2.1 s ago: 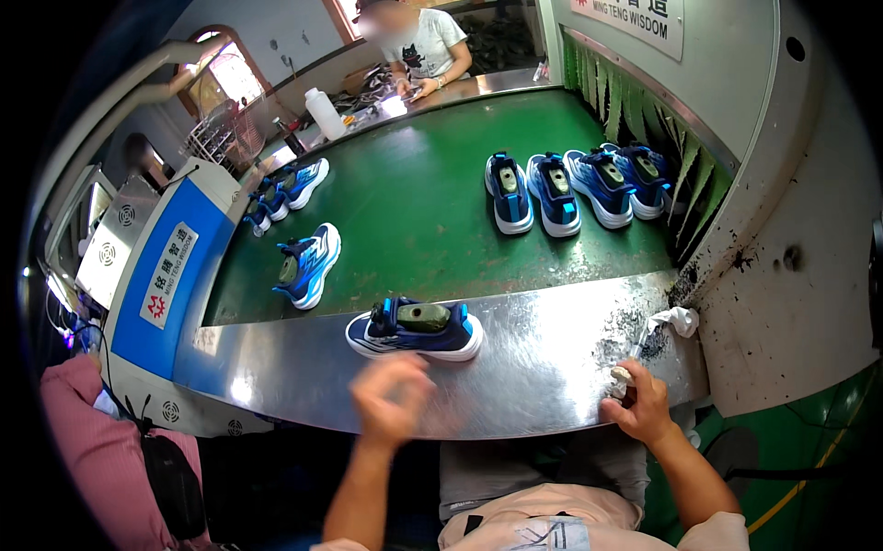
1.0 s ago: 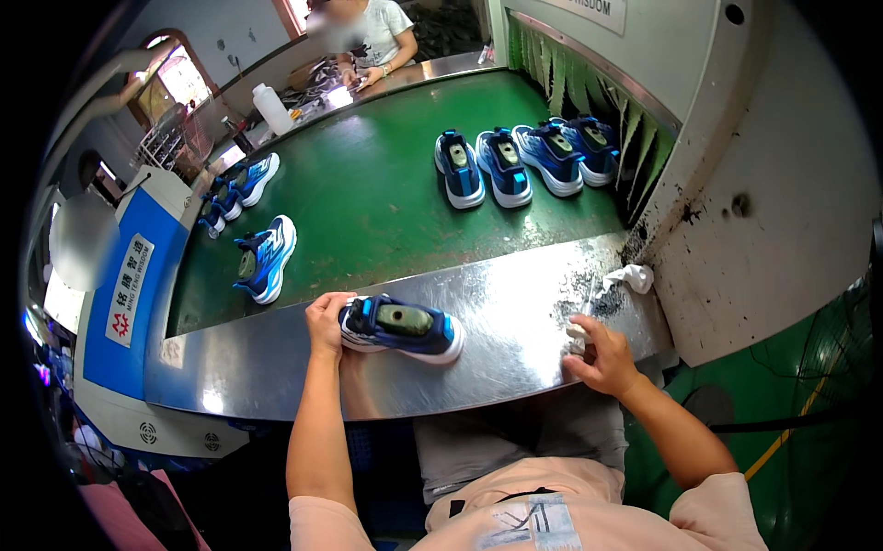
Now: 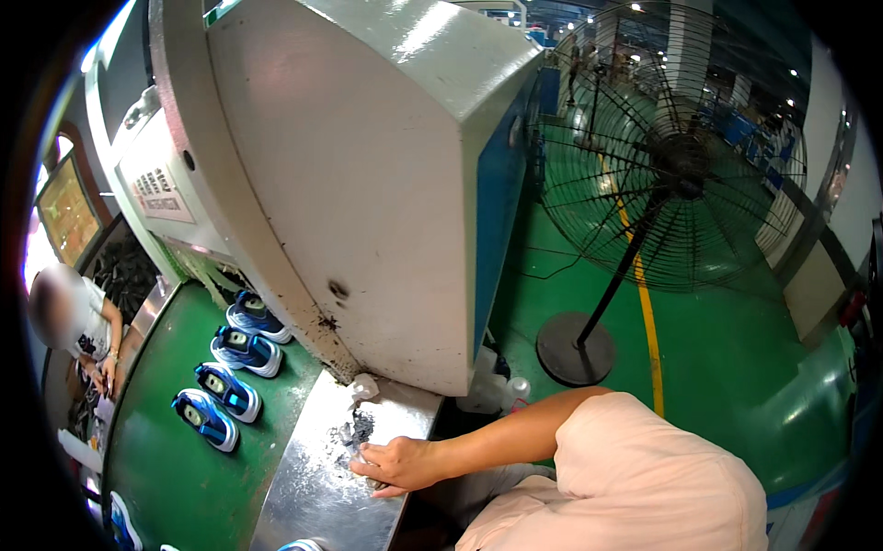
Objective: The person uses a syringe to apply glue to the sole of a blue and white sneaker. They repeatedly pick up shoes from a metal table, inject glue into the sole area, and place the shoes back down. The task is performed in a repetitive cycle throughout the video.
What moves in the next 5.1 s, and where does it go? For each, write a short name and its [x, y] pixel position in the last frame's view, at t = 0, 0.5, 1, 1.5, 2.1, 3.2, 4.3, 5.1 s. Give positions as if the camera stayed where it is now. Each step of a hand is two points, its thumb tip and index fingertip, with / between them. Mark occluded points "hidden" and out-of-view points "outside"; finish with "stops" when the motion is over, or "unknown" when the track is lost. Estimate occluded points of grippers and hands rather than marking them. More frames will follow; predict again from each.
blue and white sneaker: [301, 545] [302, 549] outside outside outside hidden outside outside
glue syringe with cloth-wrapped plunger: [367, 466] [359, 458] [382, 412] [392, 427] [389, 421] [395, 414] [378, 427] [381, 425]
right hand: [380, 494]/[355, 464] [372, 489]/[348, 455] [393, 380]/[375, 408] [397, 441]/[396, 431] [413, 426]/[384, 418] [400, 411]/[395, 406] [378, 427]/[381, 420] [383, 425]/[384, 418]

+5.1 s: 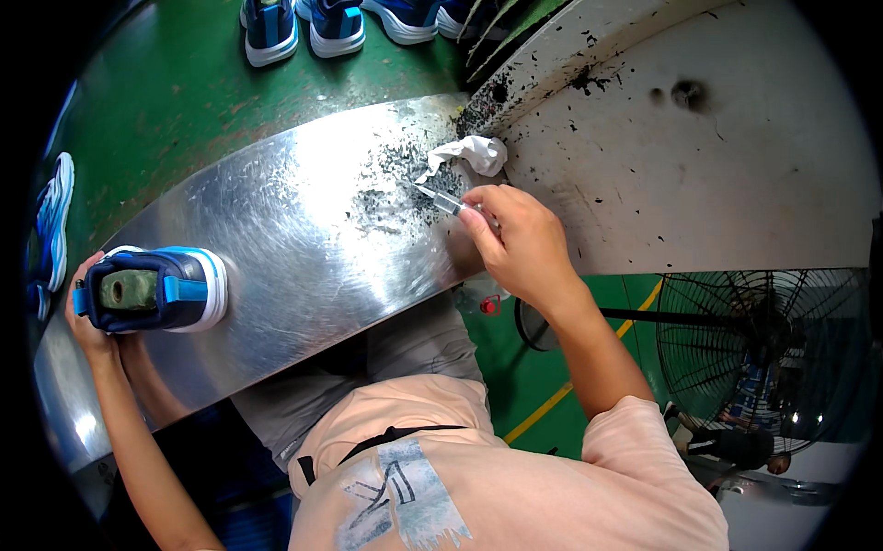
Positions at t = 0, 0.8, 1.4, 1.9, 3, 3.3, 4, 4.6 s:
blue and white sneaker: [150, 291] [151, 291] [148, 292] [148, 292] [148, 292] [176, 311] [201, 338] [214, 363]
glue syringe with cloth-wrapped plunger: [459, 209] [449, 211] [374, 299] [377, 337] [434, 260] [438, 265] [414, 271] [118, 288]
left hand: [85, 275]/[94, 255] [85, 274]/[95, 256] [284, 307]/[282, 275] [356, 306]/[357, 285] [133, 358]/[109, 224] [175, 370]/[164, 305] [209, 396]/[207, 336] [265, 438]/[265, 418]
right hand: [464, 212]/[469, 206] [455, 213]/[459, 211] [379, 310]/[366, 294] [384, 349]/[360, 332] [430, 253]/[433, 245] [444, 313]/[425, 232] [404, 316]/[404, 248] [130, 44]/[99, 262]

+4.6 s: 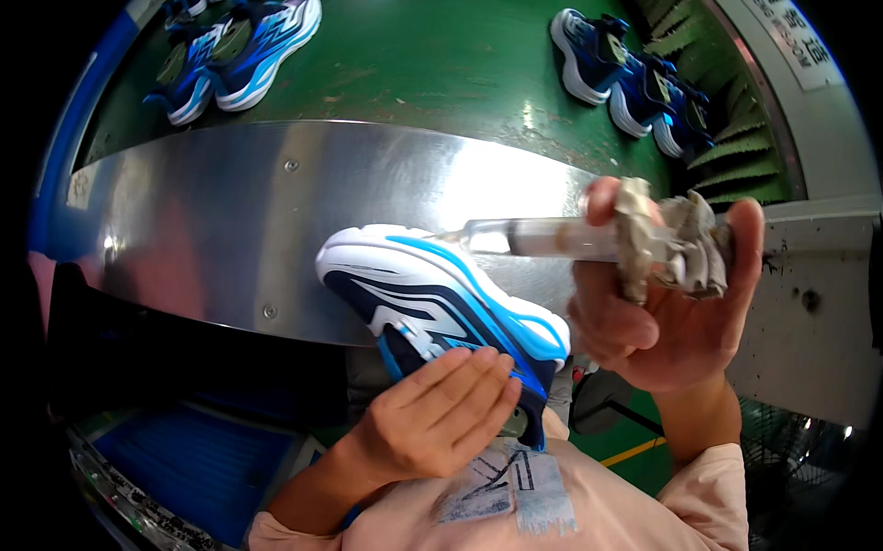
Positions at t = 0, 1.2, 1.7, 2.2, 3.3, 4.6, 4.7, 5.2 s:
blue and white sneaker: [448, 314] [446, 315] [438, 322] [478, 326] [574, 314] [514, 345] [466, 358] [447, 360]
glue syringe with cloth-wrapped plunger: [579, 240] [519, 291] [575, 369] [611, 378] [634, 359] [600, 299] [552, 297] [545, 350]
left hand: [488, 402]/[507, 387] [489, 411]/[502, 395] [475, 400]/[486, 389] [494, 391]/[498, 357] [549, 317]/[575, 247] [523, 406]/[567, 360] [481, 399]/[507, 387] [472, 422]/[490, 426]
right hand: [760, 192]/[583, 207] [695, 290]/[513, 274] [693, 406]/[560, 357] [703, 397]/[595, 374] [674, 391]/[602, 350] [646, 283]/[607, 290] [630, 240]/[547, 282] [670, 328]/[530, 333]

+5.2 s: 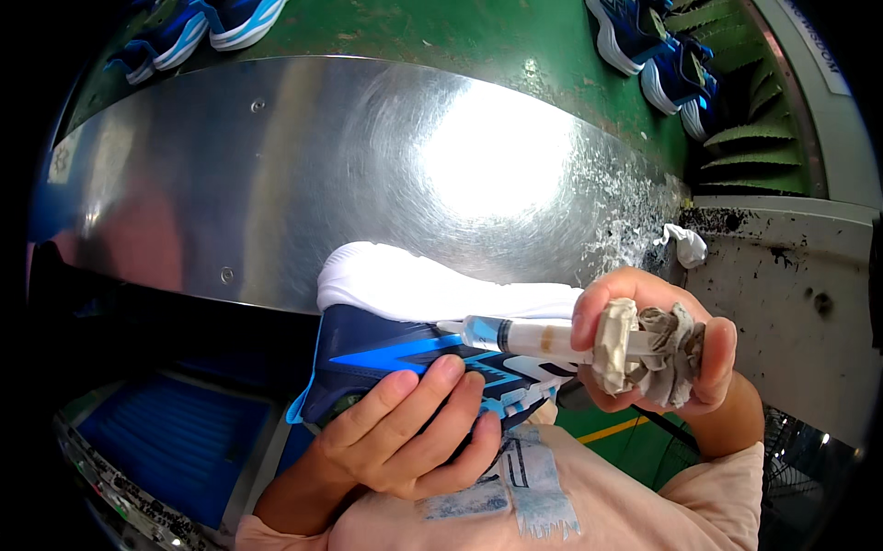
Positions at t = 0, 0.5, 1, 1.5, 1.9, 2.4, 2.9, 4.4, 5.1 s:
blue and white sneaker: [435, 337] [454, 356] [472, 349] [508, 325] [524, 285] [530, 240] outside outside outside
blue and white sneaker: [246, 19] [246, 19] [246, 19] [246, 19] [246, 19] [246, 19] [246, 19] [246, 19] [334, 150]
glue syringe with cloth-wrapped plunger: [573, 340] [652, 365] [669, 373] [675, 369] [660, 354] [639, 359] [640, 282] [624, 273] [637, 301]
left hand: [463, 415]/[486, 422] [450, 417]/[462, 428] [439, 407]/[438, 404] [472, 378]/[493, 350] [470, 320]/[510, 226] [514, 255]/[506, 145] [544, 23]/outside [399, 144]/[369, 104] [376, 207]/[406, 121]
right hand: [746, 326]/[545, 313] [779, 378]/[634, 348] [748, 392]/[654, 361] [736, 405]/[648, 359] [702, 429]/[644, 351] [652, 453]/[640, 361] [616, 318]/[633, 267] [598, 296]/[629, 261] [620, 323]/[634, 282]

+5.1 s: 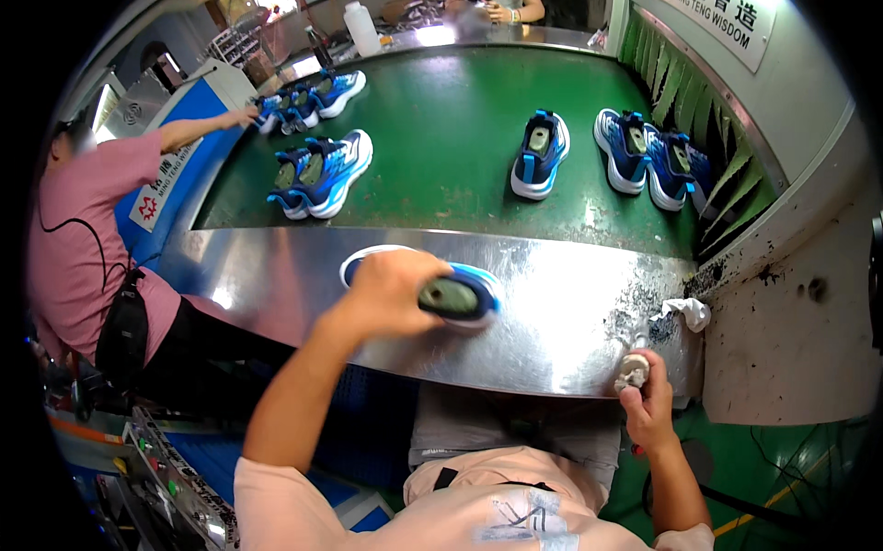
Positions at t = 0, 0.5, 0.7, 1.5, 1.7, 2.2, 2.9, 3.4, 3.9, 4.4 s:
blue and white sneaker: [422, 288] [459, 365] [450, 362] [428, 360] [429, 359] [442, 362] [457, 370] [458, 370] [470, 352] [492, 369]
glue syringe with cloth-wrapped plunger: [633, 366] [620, 341] [480, 292] [387, 300] [420, 308] [504, 363] [566, 406] [591, 396] [599, 384] [620, 382]
left hand: [433, 314]/[443, 269] [473, 415]/[485, 402] [474, 423]/[485, 411] [479, 430]/[485, 413] [476, 430]/[483, 414] [468, 422]/[479, 413] [467, 406]/[477, 395] [471, 400]/[479, 370] [497, 374]/[524, 317] [541, 348]/[531, 301]
right hand: [618, 385]/[631, 352] [646, 361]/[614, 329] [566, 216]/[481, 277] [377, 229]/[406, 293] [426, 249]/[435, 304] [567, 353]/[509, 362] [654, 405]/[563, 406] [674, 393]/[582, 399] [663, 394]/[581, 387] [664, 409]/[597, 380]

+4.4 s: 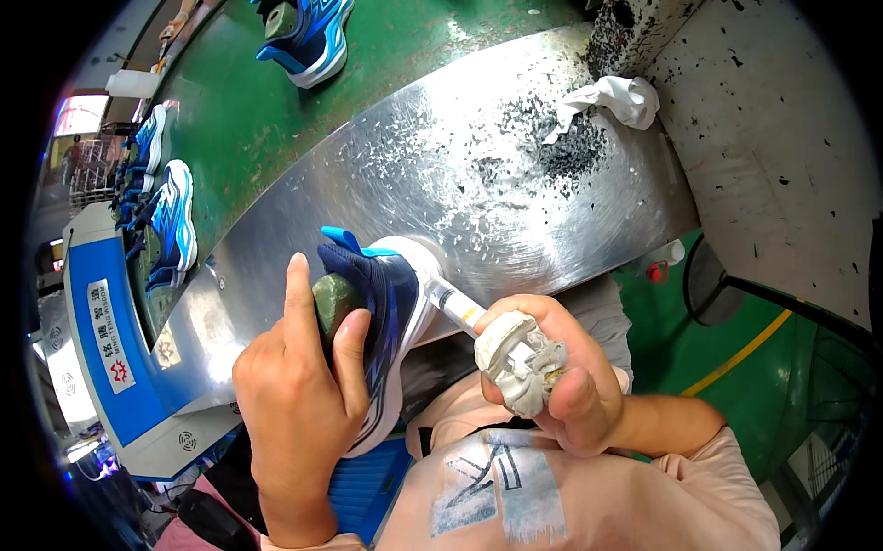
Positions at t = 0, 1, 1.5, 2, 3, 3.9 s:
blue and white sneaker: [375, 324] [339, 359] [309, 381] [354, 386] [359, 373] [348, 299]
glue syringe with cloth-wrapped plunger: [486, 331] [501, 263] [252, 372] [351, 395] [566, 386] [500, 395]
left hand: [353, 315]/[299, 264] [387, 389]/[364, 330] [344, 420]/[333, 423] [378, 435]/[360, 443] [354, 408]/[292, 403] [321, 337]/[277, 258]
right hand: [589, 386]/[468, 318] [581, 217]/[486, 251] [166, 334]/[283, 353] [266, 445]/[389, 374] [711, 426]/[556, 370] [510, 509]/[489, 416]

